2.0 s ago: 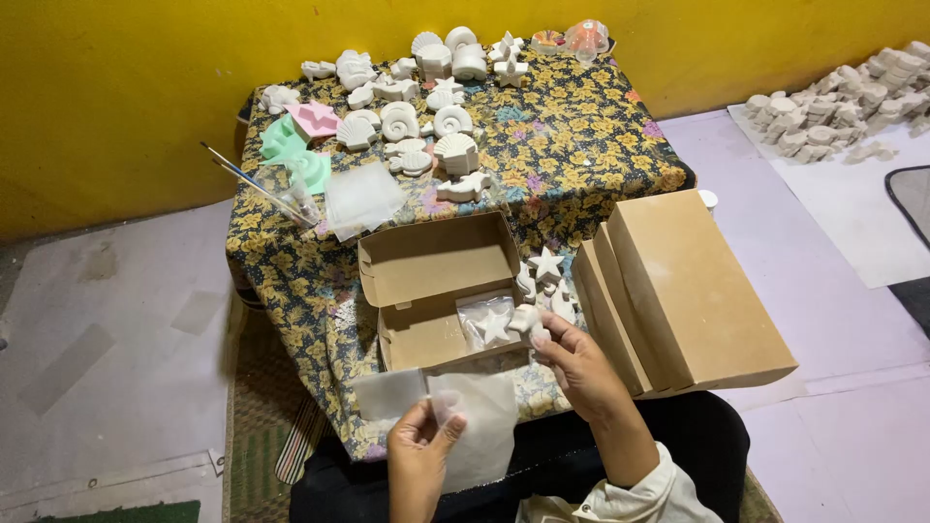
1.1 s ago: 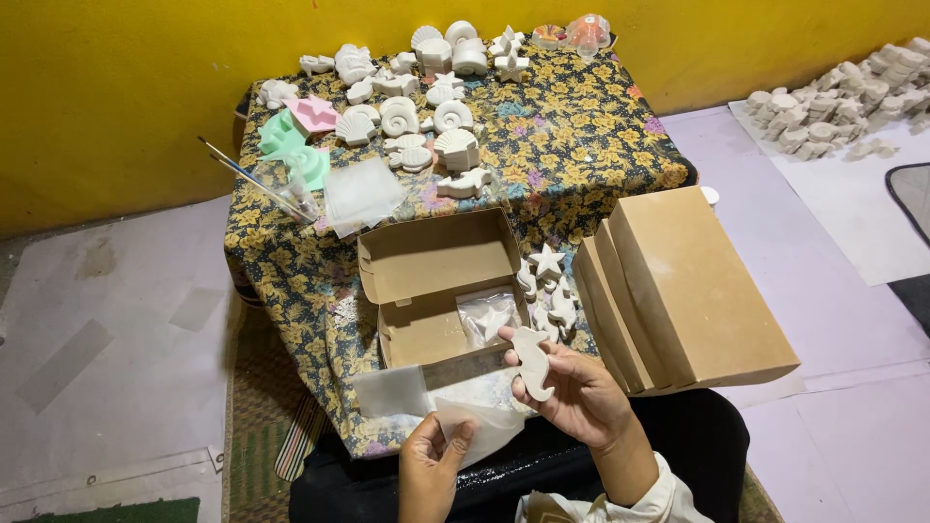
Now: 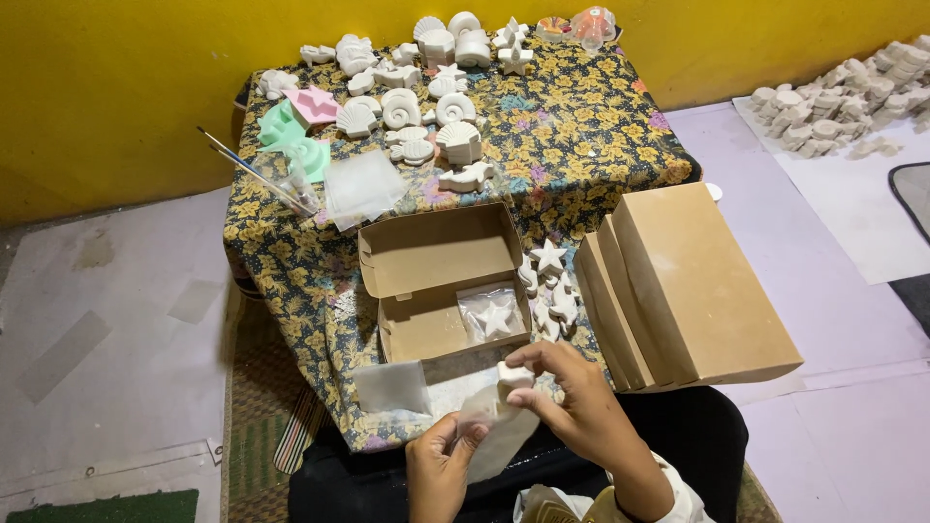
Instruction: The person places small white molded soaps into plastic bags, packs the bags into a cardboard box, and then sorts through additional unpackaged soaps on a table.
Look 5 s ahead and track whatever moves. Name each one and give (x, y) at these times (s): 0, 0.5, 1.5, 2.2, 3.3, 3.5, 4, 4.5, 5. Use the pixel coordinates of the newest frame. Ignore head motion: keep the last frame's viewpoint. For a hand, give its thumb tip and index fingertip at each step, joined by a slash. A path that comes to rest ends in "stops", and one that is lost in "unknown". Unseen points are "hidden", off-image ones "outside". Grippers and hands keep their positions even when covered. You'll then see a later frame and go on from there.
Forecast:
white seahorse-shaped soap: (511, 391) (500, 401) (486, 407) (485, 415) (488, 406) (487, 408) (474, 402) (475, 396) (481, 413)
translucent plastic bag: (493, 429) (496, 429) (498, 444) (499, 443) (496, 441) (493, 442) (481, 426) (484, 410) (482, 413)
left hand: (488, 428)/(483, 425) (470, 420)/(482, 447) (490, 432)/(487, 403) (461, 415)/(462, 424) (502, 445)/(499, 423) (500, 446)/(493, 418) (493, 428)/(481, 403) (490, 399)/(478, 384) (472, 377)/(475, 371)
right hand: (509, 397)/(511, 367) (497, 412)/(508, 378) (477, 396)/(500, 388) (479, 416)/(491, 400) (481, 379)/(492, 379) (481, 378)/(499, 383) (507, 397)/(480, 355) (498, 436)/(487, 421) (496, 442)/(485, 426)

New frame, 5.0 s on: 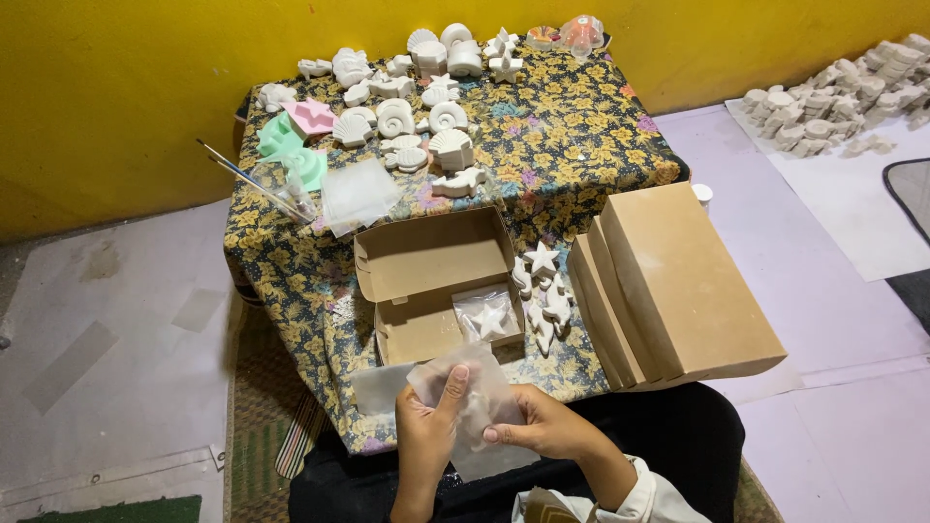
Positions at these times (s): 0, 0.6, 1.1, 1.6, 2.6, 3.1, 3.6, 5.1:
white seahorse-shaped soap: (474, 411) (478, 431) (475, 407) (473, 409) (480, 404) (479, 395) stops
translucent plastic bag: (475, 411) (467, 408) (474, 376) (470, 385) (456, 374) (473, 376) stops
left hand: (464, 375)/(467, 370) (455, 373)/(454, 364) (461, 392)/(462, 406) (487, 428)/(467, 407) (468, 401)/(466, 396) (469, 382)/(467, 377) (463, 371)/(463, 371) (448, 364)/(428, 363)
right hand: (490, 439)/(479, 424) (487, 452)/(478, 434) (494, 397)/(483, 405) (485, 385)/(487, 397) (494, 386)/(486, 390) (497, 362)/(493, 370) (508, 351)/(503, 361) (511, 354)/(504, 341)

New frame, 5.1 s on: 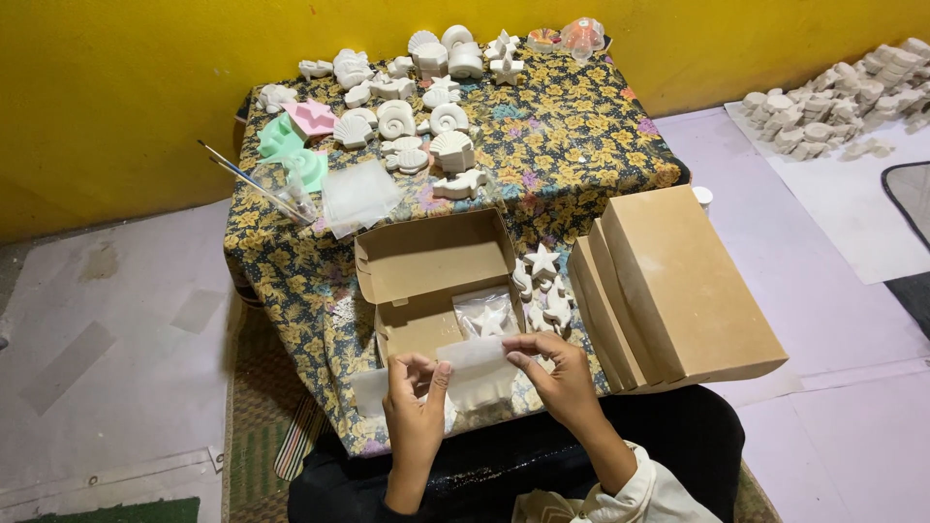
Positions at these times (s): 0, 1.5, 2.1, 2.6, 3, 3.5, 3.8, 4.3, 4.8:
left hand: (448, 368)/(428, 367) (467, 378)/(462, 372) (455, 369)/(458, 365) (465, 381)/(458, 365) (462, 369)/(455, 370) (456, 365)/(452, 368) (465, 381)/(460, 373) (463, 373)/(451, 364) (463, 380)/(458, 365)
right hand: (511, 359)/(504, 345) (503, 361)/(498, 353) (514, 358)/(499, 353) (501, 372)/(498, 356) (500, 362)/(500, 354) (503, 376)/(498, 361) (500, 365)/(504, 362) (501, 375)/(501, 340) (502, 381)/(495, 356)

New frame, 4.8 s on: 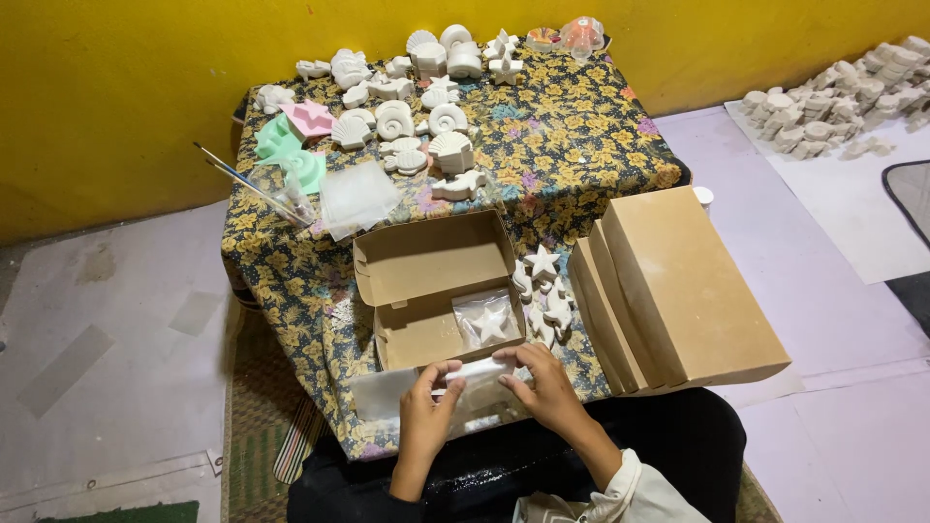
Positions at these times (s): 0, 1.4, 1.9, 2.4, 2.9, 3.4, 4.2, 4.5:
white seahorse-shaped soap: (484, 401) (440, 341) stops
translucent plastic bag: (482, 394) (439, 333) stops
left hand: (463, 382)/(458, 367) (423, 333)/(417, 317) (421, 330)/(412, 324) (427, 340)/(429, 320) (431, 342)/(429, 324) (426, 338)/(428, 322) (399, 329)/(409, 320) (393, 395)/(360, 375)
right hand: (502, 382)/(495, 358) (459, 317)/(449, 301) (455, 297)/(451, 296) (464, 305)/(464, 307) (472, 298)/(465, 301) (475, 302)/(470, 301) (469, 313)/(465, 309) (510, 331)/(498, 322)

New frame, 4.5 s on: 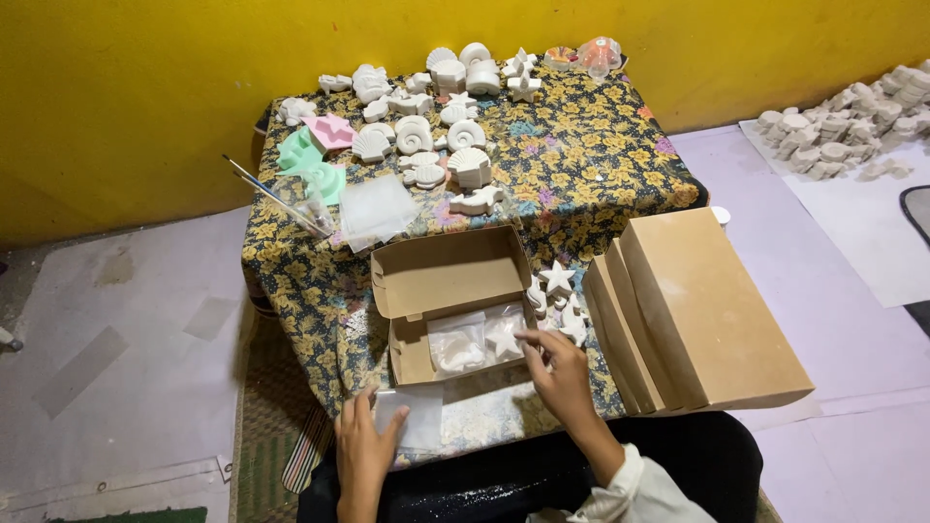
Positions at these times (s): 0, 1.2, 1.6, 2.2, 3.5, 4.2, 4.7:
translucent plastic bag: (410, 417) (446, 437) (484, 456) (512, 478) (507, 462) (517, 444) (503, 446)
left hand: (406, 408)/(373, 386) (421, 447)/(386, 393) (470, 438)/(475, 439) (501, 462)/(508, 473) (518, 461)/(502, 457) (522, 466)/(512, 464) (513, 469)/(502, 464)
right hand: (526, 347)/(514, 338) (472, 428)/(475, 443) (509, 424)/(507, 432) (533, 451)/(527, 427) (528, 456)/(541, 455) (551, 414)/(550, 410) (574, 344)/(587, 308)

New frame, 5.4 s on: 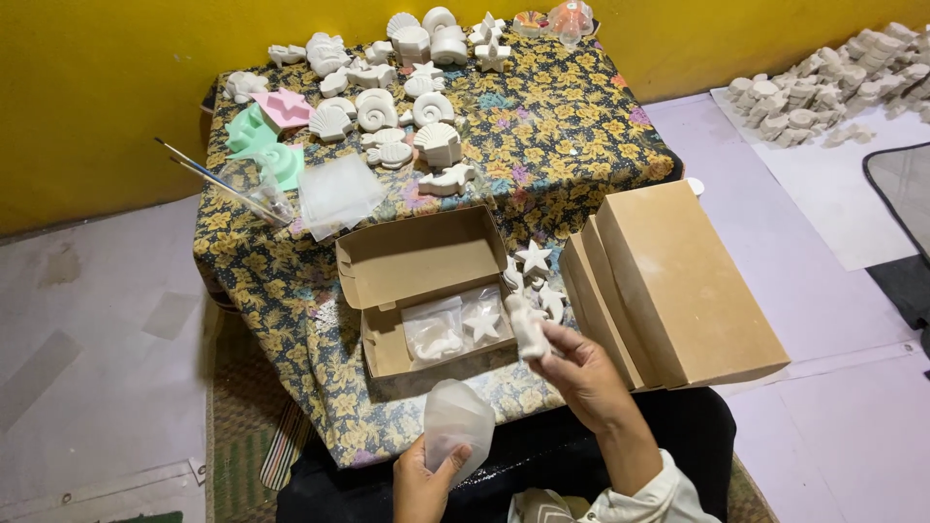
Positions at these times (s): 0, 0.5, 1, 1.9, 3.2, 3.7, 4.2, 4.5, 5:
translucent plastic bag: (458, 429) (467, 430) (469, 444) (466, 458) (471, 466) (467, 462) (458, 438) (457, 449) (458, 453)
small white molded soap: (526, 328) (497, 382) (472, 409) (460, 431) (458, 442) (453, 433) (453, 417) (456, 418) (452, 441)
left hand: (471, 450)/(455, 443) (468, 458)/(453, 446) (478, 462)/(463, 445) (450, 448)/(464, 436) (449, 451)/(459, 437) (449, 452)/(455, 426) (454, 430)/(444, 417) (448, 410)/(445, 416) (428, 417)/(429, 420)
right hand: (543, 365)/(536, 326) (510, 382)/(495, 349) (472, 417)/(463, 403) (468, 421)/(460, 413) (467, 418)/(467, 413) (457, 408)/(441, 393) (460, 439)/(455, 430) (461, 446)/(451, 424) (461, 448)/(456, 430)

